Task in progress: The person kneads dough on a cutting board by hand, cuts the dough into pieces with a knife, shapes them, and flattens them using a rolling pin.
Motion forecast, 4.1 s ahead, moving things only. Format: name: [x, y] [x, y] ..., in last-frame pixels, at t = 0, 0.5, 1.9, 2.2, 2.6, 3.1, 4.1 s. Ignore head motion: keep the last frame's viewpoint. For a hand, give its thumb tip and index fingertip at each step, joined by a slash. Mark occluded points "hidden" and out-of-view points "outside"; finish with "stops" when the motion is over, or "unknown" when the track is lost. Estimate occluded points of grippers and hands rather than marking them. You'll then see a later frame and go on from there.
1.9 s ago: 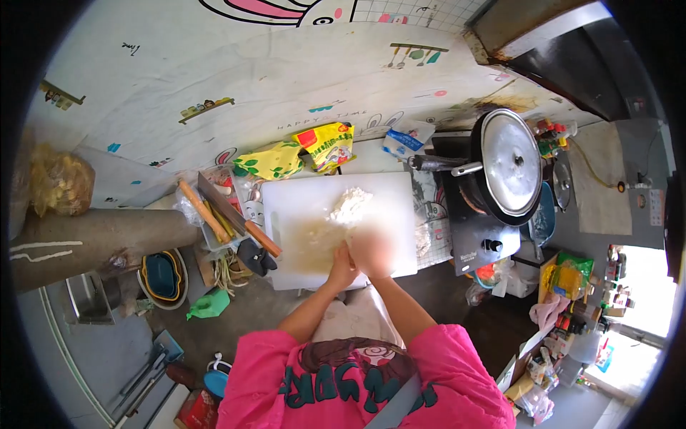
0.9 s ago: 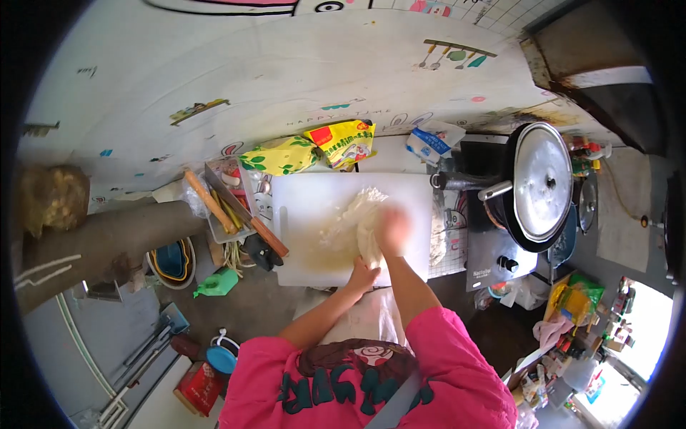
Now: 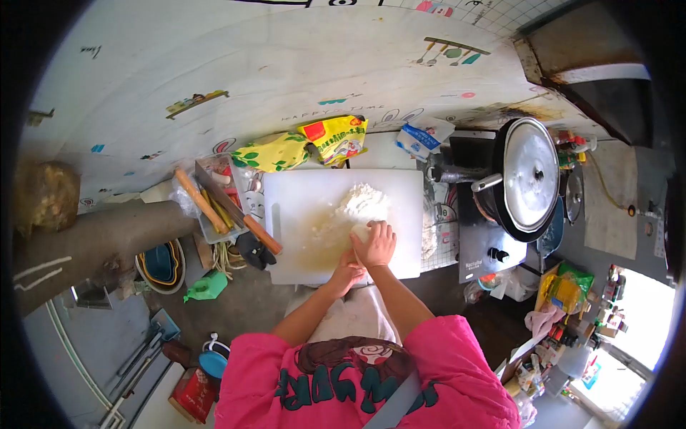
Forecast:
left hand: [362, 269]/[357, 249] [366, 268]/[356, 252] [361, 255]/[356, 243] [357, 253]/[338, 235] [356, 255]/[336, 240] [360, 255]/[354, 227] [368, 271]/[362, 241]
right hand: [355, 235]/[369, 226] [368, 208]/[376, 203] [370, 233]/[383, 225] [379, 225]/[374, 220] [368, 214]/[370, 222] [361, 241]/[371, 237] [377, 215]/[381, 215]

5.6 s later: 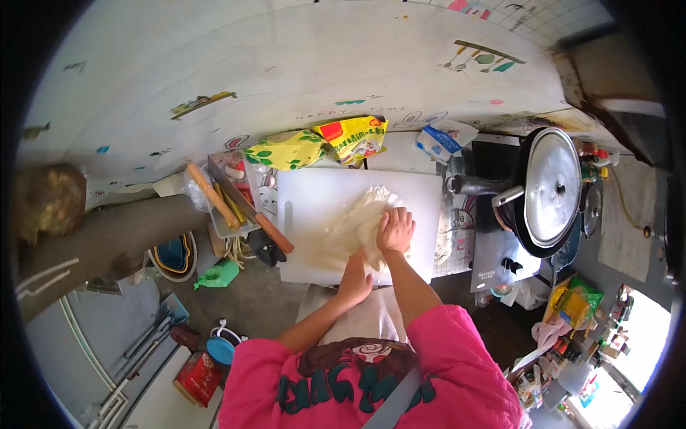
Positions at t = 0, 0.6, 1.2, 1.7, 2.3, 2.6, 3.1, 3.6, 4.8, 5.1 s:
pale lump of dough: [376, 237] [375, 254] [374, 241] [380, 233] [381, 245] [378, 257] [374, 240] [378, 236] [374, 245] [379, 239]
left hand: [370, 274]/[363, 247] [378, 268]/[372, 250] [369, 251]/[366, 239] [372, 254]/[368, 225] [369, 250]/[363, 239] [371, 252]/[371, 248] [367, 246]/[360, 235] [370, 247]/[360, 247] [372, 252]/[367, 239] [374, 245]/[366, 225]
right hand: [386, 214]/[388, 214] [382, 241]/[387, 240] [365, 240]/[375, 229] [381, 209]/[389, 206] [387, 230]/[392, 235] [373, 259]/[385, 263] [376, 230]/[385, 227] [383, 213]/[392, 209] [371, 229]/[389, 219] [381, 219]/[388, 210]

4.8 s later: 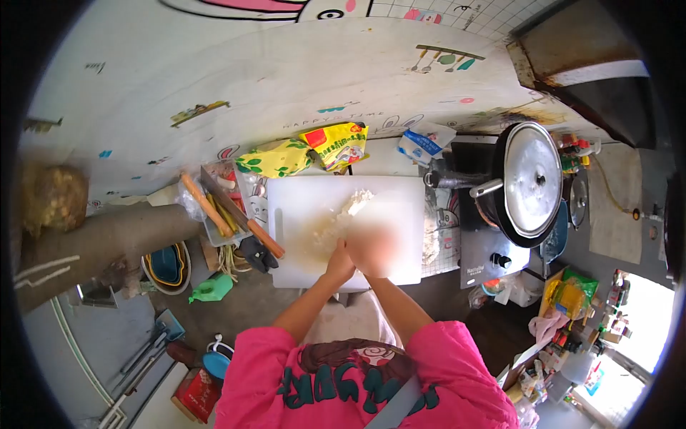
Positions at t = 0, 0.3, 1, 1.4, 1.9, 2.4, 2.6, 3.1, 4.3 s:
left hand: [360, 254]/[355, 242] [362, 246]/[353, 228] [365, 262]/[351, 246] [364, 270]/[358, 245] [358, 273]/[351, 241] [364, 271]/[346, 241] [362, 269]/[349, 253] [365, 260]/[362, 250] [367, 267]/[345, 242]
right hand: [358, 231]/[375, 221] [367, 222]/[374, 214] [371, 222]/[374, 216] [357, 255]/[364, 248] [354, 233]/[366, 230] [359, 222]/[366, 217] [360, 224]/[367, 219] [369, 251]/[377, 241] [375, 216]/[383, 208]

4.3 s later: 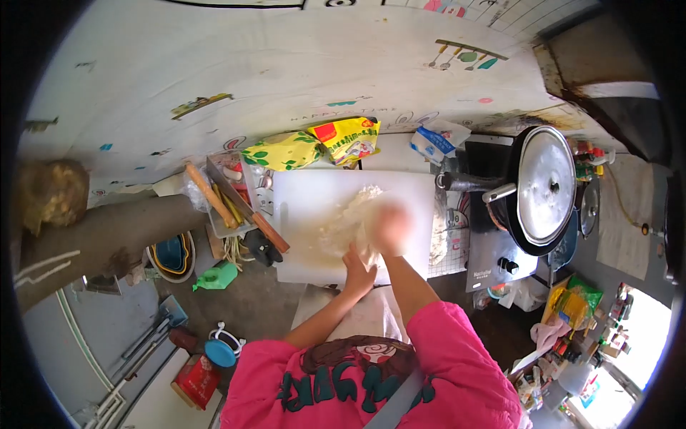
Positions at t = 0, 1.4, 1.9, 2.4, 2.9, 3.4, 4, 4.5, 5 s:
pale lump of dough: [372, 236] [374, 236] [376, 237] [372, 255] [366, 245] [373, 232] [372, 239] [366, 249] [367, 238]
left hand: [373, 265]/[352, 239] [375, 257]/[356, 237] [377, 253]/[369, 252] [366, 264]/[362, 244] [365, 256]/[364, 232] [370, 246]/[366, 221] [371, 259]/[349, 235] [372, 274]/[354, 239] [375, 269]/[356, 232]
right hand: [384, 213]/[392, 205] [375, 220]/[386, 210] [384, 215]/[389, 209] [379, 252]/[386, 246] [367, 243]/[376, 237] [380, 215]/[383, 210] [382, 220]/[386, 220] [362, 255]/[375, 247] [366, 229]/[375, 217]

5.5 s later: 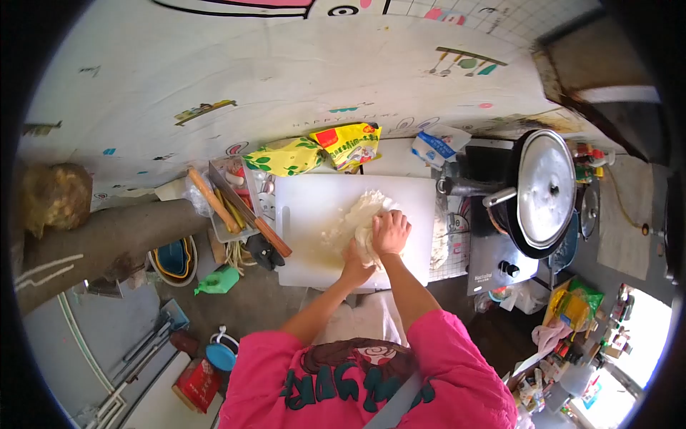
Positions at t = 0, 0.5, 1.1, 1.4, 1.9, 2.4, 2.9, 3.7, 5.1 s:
pale lump of dough: [371, 240] [369, 259] [379, 256] [378, 244] [383, 239] [383, 247] [372, 254] [377, 244] [373, 250]
left hand: [376, 263]/[355, 238] [369, 275]/[367, 264] [372, 266]/[374, 242] [367, 257]/[371, 233] [365, 261]/[360, 233] [378, 271]/[365, 249] [367, 274]/[361, 249] [368, 273]/[360, 241] [365, 280]/[356, 250]
right hand: [377, 220]/[384, 216] [366, 259]/[384, 250] [385, 249]/[400, 246] [378, 234]/[386, 227] [392, 218]/[397, 212] [401, 222]/[396, 227] [366, 255]/[379, 248] [380, 218]/[386, 218] [368, 240]/[375, 229]

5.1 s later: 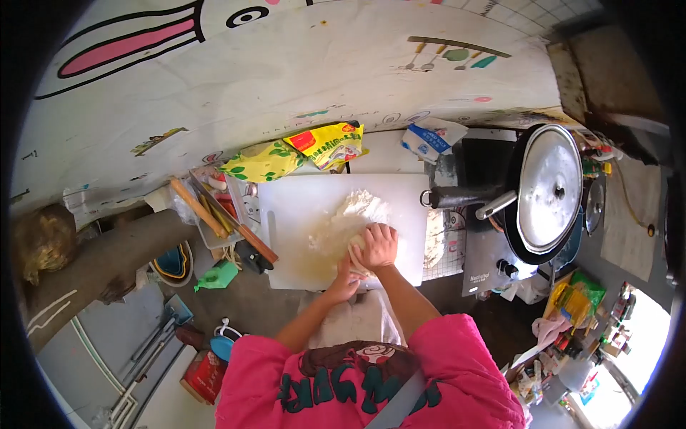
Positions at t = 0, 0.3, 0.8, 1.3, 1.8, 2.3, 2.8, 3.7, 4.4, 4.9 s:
pale lump of dough: [362, 252] [363, 249] [365, 257] [366, 273] [362, 250] [367, 249] [363, 258] [373, 221] [357, 256] [364, 248]
left hand: [356, 281]/[346, 250] [355, 280]/[344, 261] [372, 283]/[371, 271] [359, 278]/[356, 256] [349, 269]/[352, 241] [363, 279]/[351, 261] [368, 281]/[357, 261] [366, 236]/[362, 210] [358, 271]/[352, 246] [361, 268]/[344, 238]
right hand: [355, 244]/[363, 232] [357, 239]/[362, 231] [361, 266]/[373, 245] [370, 258]/[386, 256] [356, 242]/[361, 231] [364, 215]/[377, 204] [366, 256]/[371, 247] [397, 216]/[401, 210] [357, 248]/[370, 244] [374, 222]/[385, 215]

